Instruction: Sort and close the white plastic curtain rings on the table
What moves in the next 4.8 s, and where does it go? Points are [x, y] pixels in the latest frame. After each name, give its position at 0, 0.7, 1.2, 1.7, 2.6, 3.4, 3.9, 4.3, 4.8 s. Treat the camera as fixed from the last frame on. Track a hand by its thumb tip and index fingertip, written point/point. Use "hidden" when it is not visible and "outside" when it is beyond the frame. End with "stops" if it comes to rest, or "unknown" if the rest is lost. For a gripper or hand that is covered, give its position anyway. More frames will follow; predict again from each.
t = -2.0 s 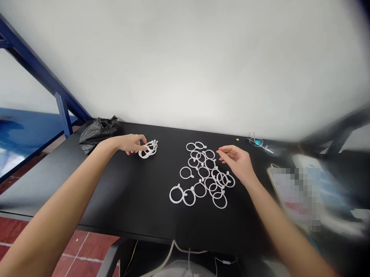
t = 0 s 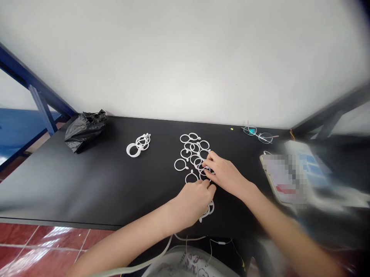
bunch of white curtain rings: [208, 208] [177, 166] [175, 168] [172, 169] [178, 180] [191, 169] [188, 169] [188, 172] [178, 167]
left hand: [204, 204]/[210, 197] [172, 163]/[179, 165] [171, 163]/[180, 164] [184, 164]/[178, 164] [193, 179]/[188, 167] [195, 166]/[199, 160] [193, 164]/[199, 160] [195, 164]/[192, 164] [188, 151]/[194, 148]
right hand: [207, 169]/[204, 170] [210, 176]/[209, 178] [198, 187]/[195, 189] [196, 190]/[192, 193] [204, 167]/[202, 168] [197, 163]/[196, 162] [199, 163]/[197, 162] [194, 168]/[194, 164] [200, 162]/[201, 157]

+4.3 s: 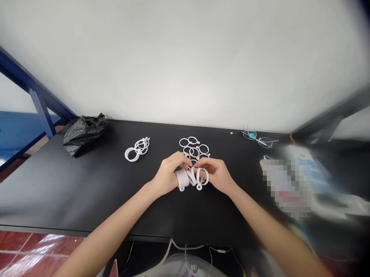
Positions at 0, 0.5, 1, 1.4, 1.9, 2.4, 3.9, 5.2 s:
bunch of white curtain rings: [187, 178] [177, 173] [176, 164] [175, 171] [183, 179] [178, 171] [187, 180] [139, 147]
left hand: [194, 170]/[191, 170] [187, 156]/[193, 153] [187, 167]/[197, 156] [187, 156]/[194, 158] [196, 174]/[200, 152] [193, 160]/[204, 157] [195, 184]/[197, 180] [146, 149]/[140, 146]
right hand: [193, 173]/[194, 169] [200, 166]/[200, 162] [195, 168]/[190, 159] [202, 168]/[197, 170] [198, 169]/[190, 169] [178, 191]/[184, 166] [184, 192]/[185, 202] [204, 154]/[199, 159]

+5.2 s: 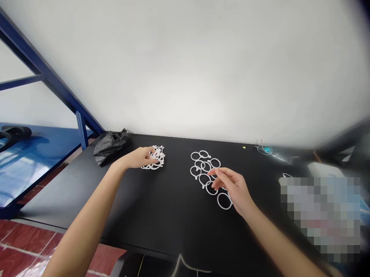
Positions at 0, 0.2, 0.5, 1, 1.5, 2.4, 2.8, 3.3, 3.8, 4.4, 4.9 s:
bunch of white curtain rings: [154, 160] [158, 163] [156, 169] stops
bunch of white curtain rings: [200, 169] [200, 169] [200, 169] [202, 169] [193, 169] [199, 173] [199, 183] [205, 198] [199, 186] [198, 188] [192, 185]
left hand: [160, 162]/[154, 159] [156, 163]/[153, 157] [177, 167]/[176, 161] [193, 169]/[202, 166] [193, 169]/[196, 165] [196, 170]/[201, 166] [205, 176]/[205, 181] [217, 203]/[216, 189] [204, 182]/[215, 177] [208, 189]/[210, 168] [204, 175]/[212, 166]
right hand: [215, 170]/[210, 174] [218, 167]/[213, 171] [226, 169]/[226, 168] [239, 193]/[244, 196] [241, 188]/[240, 188] [223, 176]/[222, 172] [219, 176]/[219, 175] [205, 193]/[207, 186] [217, 176]/[216, 174] [199, 195]/[200, 179] [201, 194]/[204, 181]

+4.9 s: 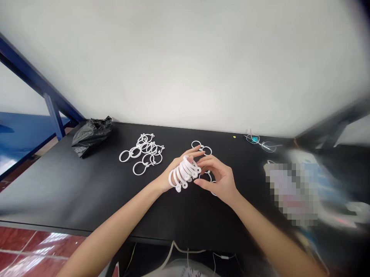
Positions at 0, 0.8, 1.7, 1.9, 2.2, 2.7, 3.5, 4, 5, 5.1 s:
bunch of white curtain rings: [184, 173] [196, 174] [191, 169] [191, 174] [192, 177] [194, 182] [194, 177] [197, 185] [192, 182] [189, 181]
left hand: [197, 163]/[205, 154] [204, 175]/[210, 179] [201, 173]/[194, 166] [202, 179]/[195, 171] [203, 183]/[198, 173] [198, 186]/[206, 168] [197, 184]/[204, 168] [196, 185]/[201, 178] [199, 185]/[200, 180] [200, 184]/[200, 180]
right hand: [193, 182]/[196, 168] [188, 188]/[194, 161] [194, 185]/[200, 162] [187, 194]/[191, 178] [186, 201]/[187, 186] [189, 200]/[189, 195] [182, 197]/[186, 184] [185, 190]/[185, 196] [194, 185]/[192, 202] [193, 188]/[188, 201]

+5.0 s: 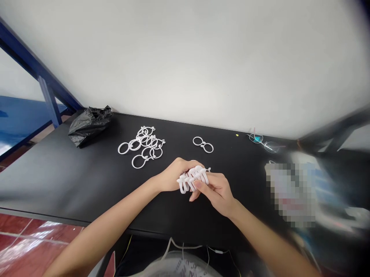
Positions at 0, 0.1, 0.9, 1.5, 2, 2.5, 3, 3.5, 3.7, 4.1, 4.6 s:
bunch of white curtain rings: [193, 179] [190, 178] [191, 176] [193, 172] [189, 167] [140, 143] [133, 145] [127, 150] stops
small bunch of white curtain rings: hidden hidden hidden hidden hidden [211, 181] [211, 181] [211, 181] [211, 182] [209, 163] [212, 156]
left hand: [199, 183]/[201, 177] [200, 182]/[200, 177] [204, 174]/[203, 176] [198, 178]/[199, 176] [186, 169]/[187, 172] [140, 144]/[135, 148] [131, 144]/[130, 135] [189, 153]/[198, 145] [193, 159]/[206, 147] [192, 166]/[200, 154] [187, 160]/[191, 148]
right hand: [195, 183]/[191, 199] [194, 186]/[188, 198] [186, 194]/[188, 199] [184, 192]/[185, 189] [195, 176]/[195, 169] [210, 155]/[207, 155] [216, 150]/[213, 151] [219, 182]/[218, 181] [222, 183]/[211, 182] [214, 164]/[212, 164] [213, 154]/[214, 154]

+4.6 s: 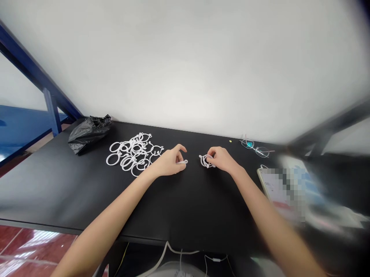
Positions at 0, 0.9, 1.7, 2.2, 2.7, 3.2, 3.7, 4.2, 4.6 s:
small bunch of white curtain rings: [206, 161] [191, 168] [195, 171] [188, 173] [189, 174] [188, 176] [188, 176] [187, 176] [195, 160]
left hand: [183, 164]/[187, 153] [192, 161]/[199, 165] [188, 171]/[195, 166] [196, 179]/[200, 176] [200, 181]/[199, 178] [196, 179]/[200, 176] [190, 180]/[197, 177] [193, 176]/[196, 171] [143, 144]/[137, 131]
right hand: [208, 159]/[208, 159] [199, 165]/[196, 161] [195, 172]/[191, 168] [188, 187]/[187, 179] [187, 181]/[187, 183] [184, 193]/[184, 184] [186, 181]/[185, 193] [186, 188]/[186, 192] [189, 168]/[187, 166]

